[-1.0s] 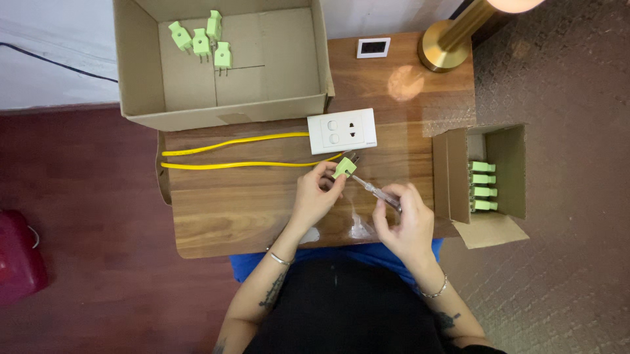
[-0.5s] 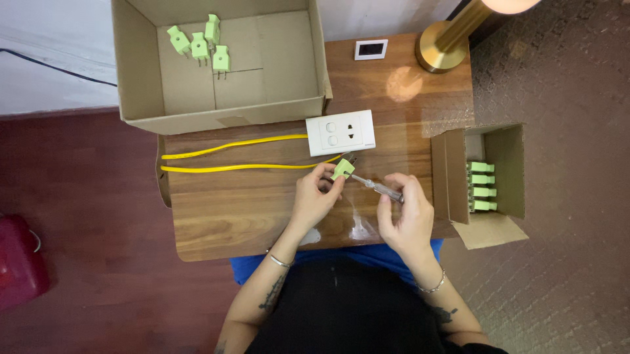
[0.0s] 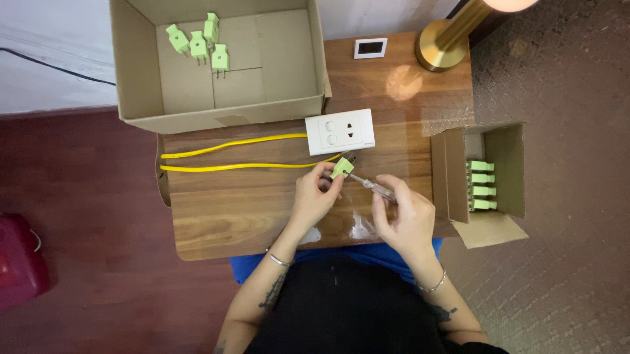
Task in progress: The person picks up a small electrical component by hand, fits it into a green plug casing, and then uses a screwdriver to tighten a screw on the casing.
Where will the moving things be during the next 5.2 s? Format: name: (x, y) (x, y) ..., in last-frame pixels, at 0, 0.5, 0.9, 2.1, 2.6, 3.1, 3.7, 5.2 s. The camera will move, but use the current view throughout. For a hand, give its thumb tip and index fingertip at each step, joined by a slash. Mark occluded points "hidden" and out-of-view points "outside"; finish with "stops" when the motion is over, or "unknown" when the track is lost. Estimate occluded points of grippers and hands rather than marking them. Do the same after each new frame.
right hand: (378, 197)/(379, 183) (376, 192)/(376, 180) (376, 195)/(378, 182) (371, 192)/(380, 188) (375, 189)/(385, 192) (378, 194)/(381, 192) (373, 199)/(374, 195) (389, 189)/(393, 192)

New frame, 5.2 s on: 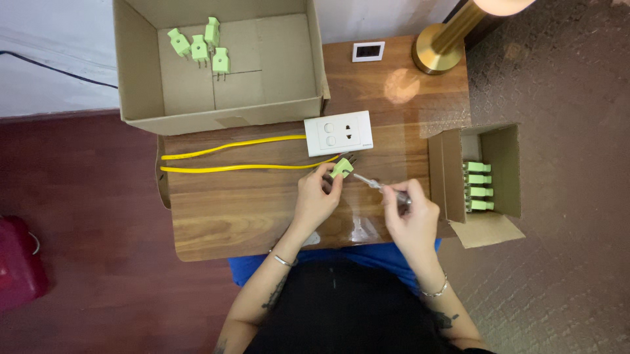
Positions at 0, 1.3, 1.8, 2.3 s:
light green two-pin plug: (343, 168) (348, 176) (505, 163) hidden
clear-handled screwdriver: (381, 187) (385, 149) stops
left hand: (338, 177)/(338, 169) (351, 187)/(344, 177) (495, 169)/(500, 163) (478, 158)/(479, 161)
right hand: (386, 189)/(390, 192) (396, 157)/(401, 151) (402, 156)/(406, 150) (402, 155)/(403, 153)

